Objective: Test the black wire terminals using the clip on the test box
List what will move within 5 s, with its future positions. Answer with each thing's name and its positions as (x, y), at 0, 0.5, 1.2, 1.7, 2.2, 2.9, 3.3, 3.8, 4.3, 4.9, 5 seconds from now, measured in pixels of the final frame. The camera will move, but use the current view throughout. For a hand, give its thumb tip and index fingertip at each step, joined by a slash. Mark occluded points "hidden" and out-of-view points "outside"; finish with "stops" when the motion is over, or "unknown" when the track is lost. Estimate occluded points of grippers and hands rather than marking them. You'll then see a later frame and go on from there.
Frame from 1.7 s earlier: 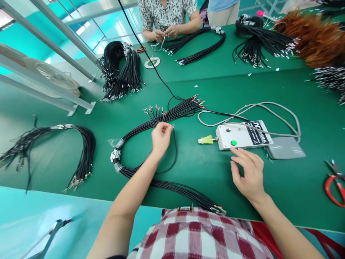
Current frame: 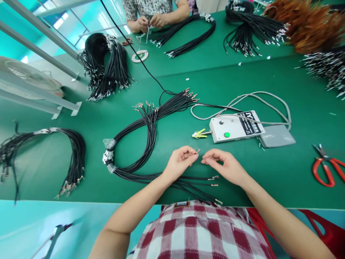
black wire with terminals: (184, 162) (182, 160) (181, 159) (182, 160) (183, 157) (181, 160) (181, 160) (183, 158) (179, 152) (176, 145) (177, 145)
left hand: (202, 156)/(197, 156) (198, 151)/(197, 154) (197, 150)/(197, 153) (200, 154)/(200, 151) (196, 149)/(193, 152) (193, 148)/(194, 151) (198, 151)/(196, 152) (196, 150)/(197, 152) (192, 144)/(193, 146) (190, 134)/(190, 137) (190, 135)/(190, 137)
right hand: (205, 162)/(202, 162) (200, 144)/(197, 145) (200, 146)/(198, 149) (196, 151)/(198, 154) (203, 148)/(203, 151) (194, 152)/(195, 155) (196, 153)/(199, 156) (202, 153)/(202, 150) (201, 142)/(200, 140) (205, 131)/(203, 133) (205, 131)/(203, 133)

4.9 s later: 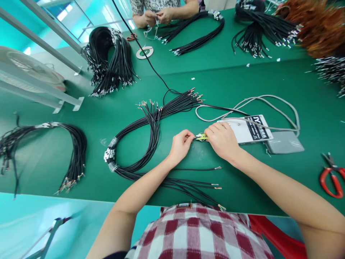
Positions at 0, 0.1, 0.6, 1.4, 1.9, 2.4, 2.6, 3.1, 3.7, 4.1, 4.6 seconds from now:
black wire with terminals: (180, 146) (180, 146) (181, 147) (178, 148) (165, 148) (165, 142) stops
black wire with terminals: (201, 169) (201, 169) (201, 169) (201, 169) (201, 169) (201, 169) (202, 182) (203, 184) (204, 185) (188, 162) (186, 165)
left hand: (194, 136)/(194, 139) (194, 136)/(194, 139) (195, 136)/(195, 140) (190, 137)/(190, 140) (172, 138)/(171, 139) (181, 155)/(181, 154) (208, 183)/(209, 183) (209, 185)/(213, 186) (214, 186)/(213, 189) (204, 156)/(201, 157) (203, 155)/(203, 160)
right hand: (210, 134)/(208, 136) (210, 134)/(208, 135) (209, 134)/(207, 134) (235, 149)/(236, 147) (210, 181)/(208, 180) (217, 172)/(213, 172) (218, 169)/(213, 169) (219, 167)/(213, 165) (218, 165)/(213, 165) (212, 196)/(204, 199) (206, 150)/(203, 151)

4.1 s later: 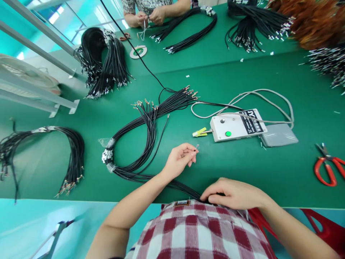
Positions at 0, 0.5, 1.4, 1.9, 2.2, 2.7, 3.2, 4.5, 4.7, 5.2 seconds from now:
black wire with terminals: (182, 158) (179, 161) (180, 161) (180, 160) (182, 160) (185, 161) (187, 160) (178, 158) (174, 152) (173, 144)
left hand: (199, 152)/(197, 153) (198, 150)/(199, 156) (197, 150)/(198, 156) (197, 150)/(198, 156) (198, 150)/(198, 156) (201, 155)/(199, 150) (198, 148)/(195, 151) (196, 149)/(197, 153) (190, 143)/(192, 146) (188, 134)/(189, 137)
right hand: (208, 191)/(201, 193) (201, 145)/(198, 147) (200, 144)/(198, 147) (199, 149)/(199, 151) (199, 148)/(198, 150) (198, 151)/(199, 155) (198, 150)/(200, 154) (197, 151)/(202, 156) (200, 143)/(203, 144) (205, 131)/(205, 134)

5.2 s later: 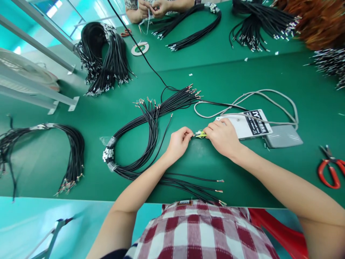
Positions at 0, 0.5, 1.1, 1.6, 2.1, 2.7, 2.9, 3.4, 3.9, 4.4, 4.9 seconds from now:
black wire with terminals: (163, 137) (163, 137) (163, 137) (163, 137) (149, 136) (142, 130) stops
black wire with terminals: (179, 145) (181, 144) (181, 144) (174, 142) (152, 137) hidden hidden hidden hidden hidden hidden
black wire with terminals: (203, 179) (203, 179) (203, 179) (203, 179) (190, 176) (201, 171) (202, 169) (200, 167) (198, 166) (199, 166) (199, 162)
left hand: (192, 134)/(193, 137) (193, 133)/(195, 136) (193, 134)/(194, 136) (179, 138)/(180, 128) (154, 131)/(155, 123) (185, 148)/(184, 142) (214, 167)/(215, 165) (208, 156)/(209, 159) (208, 155)/(208, 159) (209, 155)/(207, 160) (211, 156)/(212, 149)
right hand: (209, 131)/(208, 134) (208, 132)/(207, 133) (238, 145)/(234, 141) (225, 163)/(221, 156) (211, 176)/(206, 176) (211, 168)/(211, 161) (216, 167)/(215, 159) (219, 154)/(216, 151) (213, 149)/(211, 151) (210, 152)/(208, 151) (208, 155)/(209, 157)

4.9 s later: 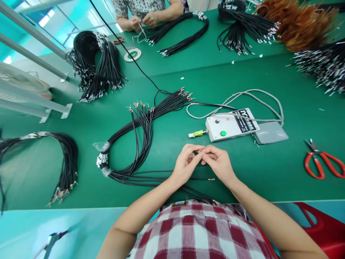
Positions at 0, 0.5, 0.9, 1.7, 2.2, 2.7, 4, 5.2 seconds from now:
black wire with terminals: (185, 160) (187, 161) (184, 157) (173, 148) (173, 145) (173, 145) hidden hidden
black wire with terminals: (195, 179) (195, 179) (195, 179) (195, 179) (195, 179) (195, 179) (190, 168) (186, 163)
left hand: (202, 155)/(203, 149) (200, 154)/(202, 157) (196, 150)/(198, 154) (185, 137)/(185, 141) (186, 134)/(187, 137) (186, 135)/(187, 138) (204, 170)/(205, 164) (199, 157)/(196, 158)
right hand: (199, 154)/(201, 156) (201, 153)/(202, 156) (206, 152)/(204, 149) (201, 132)/(199, 133) (201, 131)/(200, 134) (227, 142)/(226, 141) (204, 164)/(207, 160) (204, 150)/(203, 150)

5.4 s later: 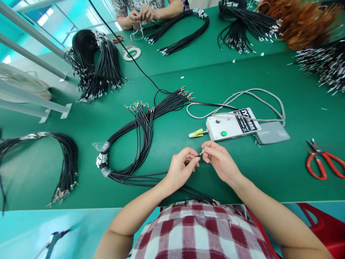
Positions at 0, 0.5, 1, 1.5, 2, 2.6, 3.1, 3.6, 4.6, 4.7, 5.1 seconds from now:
black wire with terminals: (187, 163) (185, 161) (184, 162) (185, 161) (182, 160) (174, 150) (175, 146) (175, 145) hidden hidden hidden
left hand: (202, 158)/(198, 158) (199, 156)/(196, 157) (200, 157)/(197, 157) (200, 155)/(201, 154) (194, 151)/(196, 155) (185, 139)/(186, 143) (186, 134)/(188, 137) (186, 135)/(188, 137) (145, 125)/(151, 124) (184, 171)/(183, 165) (191, 178)/(194, 177)
right hand: (204, 147)/(204, 148) (206, 149)/(203, 152) (199, 154)/(198, 155) (199, 156)/(201, 159) (201, 154)/(200, 149) (201, 133)/(198, 132) (202, 130)/(200, 134) (220, 139)/(217, 133) (217, 156)/(215, 154) (216, 157)/(213, 154) (213, 160)/(210, 156)

